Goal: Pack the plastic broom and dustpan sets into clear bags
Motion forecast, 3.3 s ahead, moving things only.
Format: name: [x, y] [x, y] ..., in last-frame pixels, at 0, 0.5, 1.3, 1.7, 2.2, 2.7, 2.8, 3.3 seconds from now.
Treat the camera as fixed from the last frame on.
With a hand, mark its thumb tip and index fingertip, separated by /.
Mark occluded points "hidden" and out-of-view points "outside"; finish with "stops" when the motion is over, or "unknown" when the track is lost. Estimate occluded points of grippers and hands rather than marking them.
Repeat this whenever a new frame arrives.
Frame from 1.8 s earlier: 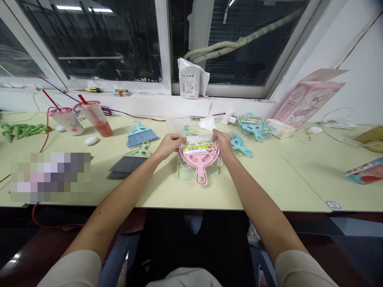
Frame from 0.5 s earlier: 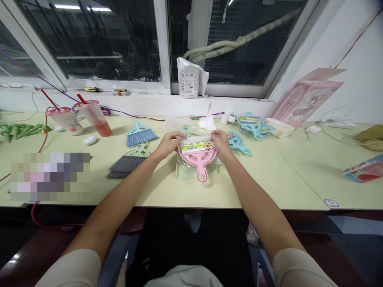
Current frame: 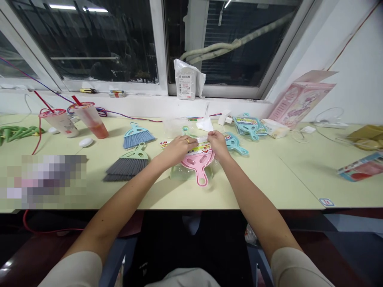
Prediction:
bagged pink broom and dustpan set: [198, 159] [201, 156] [201, 146] [200, 138] [228, 136] [229, 139] stops
green dustpan: [183, 171] [183, 171] [183, 171] [183, 171] [183, 171] [183, 171] [183, 171] [189, 165]
left hand: [188, 149]/[200, 147] [188, 152]/[200, 147] [189, 144]/[189, 140] [190, 139]/[187, 134] [187, 144]/[187, 142] [186, 151]/[187, 146] stops
right hand: [208, 139]/[209, 134] [212, 137]/[212, 133] [217, 126]/[216, 128] [215, 148]/[215, 154] [237, 146]/[240, 147] [244, 144]/[245, 145] [245, 144]/[246, 144] [245, 139]/[245, 138]

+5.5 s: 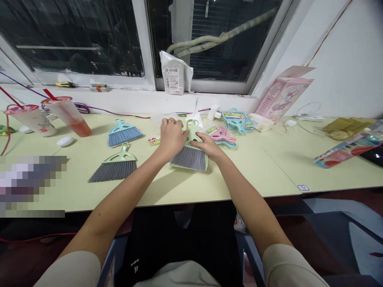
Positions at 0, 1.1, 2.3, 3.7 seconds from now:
green hand broom with gray bristles: [190, 150] [194, 141] [196, 142] [198, 146]
green dustpan: [191, 155] [196, 145] [198, 146] [199, 150]
yellow-green paper label: hidden hidden [156, 141] [195, 147]
left hand: [188, 131]/[184, 127] [168, 129]/[169, 133] [152, 140]/[146, 139] [183, 136]/[183, 134]
right hand: [189, 143]/[190, 138] [201, 134]/[205, 130] [205, 135]/[207, 132] [202, 136]/[205, 134]

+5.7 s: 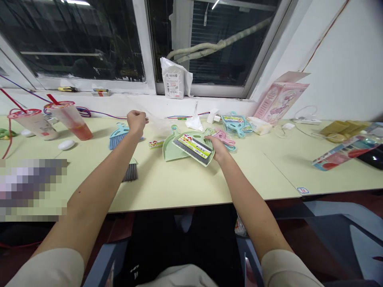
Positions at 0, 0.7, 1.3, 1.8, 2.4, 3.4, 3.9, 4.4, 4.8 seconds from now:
green hand broom with gray bristles: [196, 146] [212, 142] [178, 147] [172, 140] [165, 141] [165, 141] [168, 143] [174, 147] [177, 148]
green dustpan: [197, 150] [214, 145] [179, 150] [174, 145] [167, 146] [167, 146] [169, 147] [176, 150] [178, 151]
yellow-green paper label: [195, 145] [214, 140] [178, 146] [170, 139] [164, 141] [163, 141] [165, 142] [172, 146] [175, 148]
clear plastic bag: [157, 124] [182, 150] [185, 157] [197, 155] [197, 153] [209, 140] [205, 141] [197, 147] [192, 148]
left hand: [147, 114]/[141, 113] [183, 155]/[179, 150] [174, 142]/[176, 139] [164, 140]/[166, 135] [157, 140]/[157, 138] [156, 140]/[154, 138] [159, 141]/[160, 138] [166, 145]/[169, 139] [170, 146]/[170, 143]
right hand: [204, 138]/[204, 136] [221, 137]/[225, 137] [189, 142]/[192, 139] [212, 140]/[213, 142] [207, 142]/[211, 143] [219, 138]/[220, 135] [214, 139]/[217, 137] [205, 143]/[205, 136] [202, 146]/[201, 134]

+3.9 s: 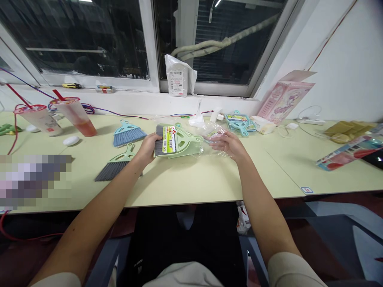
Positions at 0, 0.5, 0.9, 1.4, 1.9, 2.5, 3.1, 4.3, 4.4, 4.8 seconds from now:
green hand broom with gray bristles: [172, 140] [178, 144] [180, 145] [180, 146] [180, 147] [180, 146] [181, 146] [194, 167] [193, 167] [191, 170]
green dustpan: [174, 144] [180, 147] [182, 148] [182, 149] [182, 150] [182, 149] [183, 149] [195, 170] [195, 171] [194, 173]
yellow-green paper label: [169, 140] [176, 143] [179, 145] [179, 146] [178, 147] [177, 146] [179, 146] [191, 166] [190, 167] [189, 170]
clear plastic bag: [208, 140] [201, 145] [196, 146] [194, 148] [192, 148] [190, 149] [189, 149] [194, 168] [193, 169] [193, 172]
left hand: [164, 138]/[165, 135] [170, 142]/[173, 137] [174, 144]/[174, 141] [175, 142]/[169, 143] [174, 141]/[175, 142] [177, 144]/[177, 141] [169, 135]/[173, 140] [175, 156]/[179, 157] [175, 157]/[179, 159] [178, 163]/[177, 161]
right hand: [219, 137]/[221, 135] [209, 141]/[209, 134] [206, 144]/[205, 132] [204, 144]/[203, 135] [204, 143]/[203, 140] [206, 138]/[204, 142] [208, 142]/[209, 144] [224, 170]/[223, 173] [220, 161]/[219, 164] [186, 148]/[177, 144]

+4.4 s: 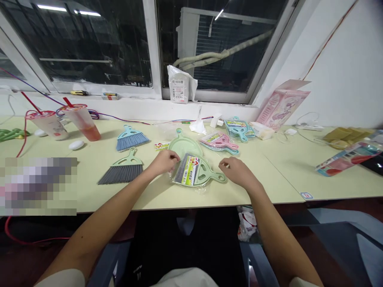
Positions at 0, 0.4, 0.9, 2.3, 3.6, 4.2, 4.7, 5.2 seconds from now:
green hand broom with gray bristles: [194, 171] [192, 174] [191, 173] [195, 174] [198, 184] stops
green dustpan: [196, 175] [194, 177] [193, 176] [197, 178] [200, 187] stops
yellow-green paper label: [191, 171] [189, 174] [189, 174] [192, 173] [194, 184] stops
clear plastic bag: [194, 173] [193, 175] [192, 175] [196, 176] [199, 186] stops
left hand: [176, 161]/[180, 163] [178, 167]/[178, 165] [179, 174]/[174, 162] [187, 190]/[188, 191] [183, 195]/[194, 189] [187, 199]/[197, 190] [187, 189]/[190, 190] [188, 196]/[189, 192]
right hand: [220, 166]/[219, 168] [187, 153]/[178, 149] [184, 154]/[173, 152] [192, 154]/[188, 160] [187, 168]/[179, 161] [188, 170]/[181, 165] [189, 172]/[181, 170] [187, 173]/[183, 171]

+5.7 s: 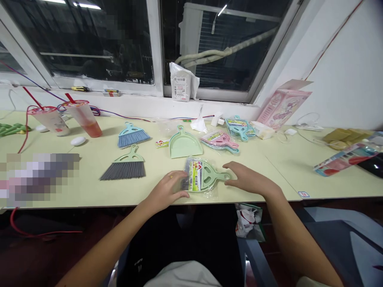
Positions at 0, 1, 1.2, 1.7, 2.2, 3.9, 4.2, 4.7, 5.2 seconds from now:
green hand broom with gray bristles: [199, 175] [216, 125] [215, 131] [215, 136] [219, 137] stops
green dustpan: [201, 179] [218, 128] [216, 133] [216, 139] [220, 139] stops
yellow-green paper label: [196, 175] [213, 123] [212, 128] [213, 135] [215, 134] hidden hidden hidden hidden
clear plastic bag: [200, 177] [215, 126] [214, 131] [214, 137] [219, 137] stops
green hand broom with gray bristles: [126, 165] [126, 165] [126, 165] [126, 165] [126, 165] [194, 166] [195, 164] [190, 165] [191, 167]
green dustpan: [185, 144] [185, 144] [185, 144] [185, 144] [183, 145] [204, 170] [205, 168] [198, 169] [198, 169]
left hand: [188, 192]/[188, 177] [172, 149]/[175, 143] [171, 148]/[174, 143] [174, 149]/[175, 143] [168, 147]/[172, 145] [198, 141]/[195, 139] [203, 142]/[201, 140] [196, 149]/[193, 150] [196, 148]/[187, 150]
right hand: [226, 181]/[221, 169] [231, 134]/[234, 137] [227, 135]/[231, 136] [225, 140]/[230, 141] [198, 142]/[197, 138] unknown

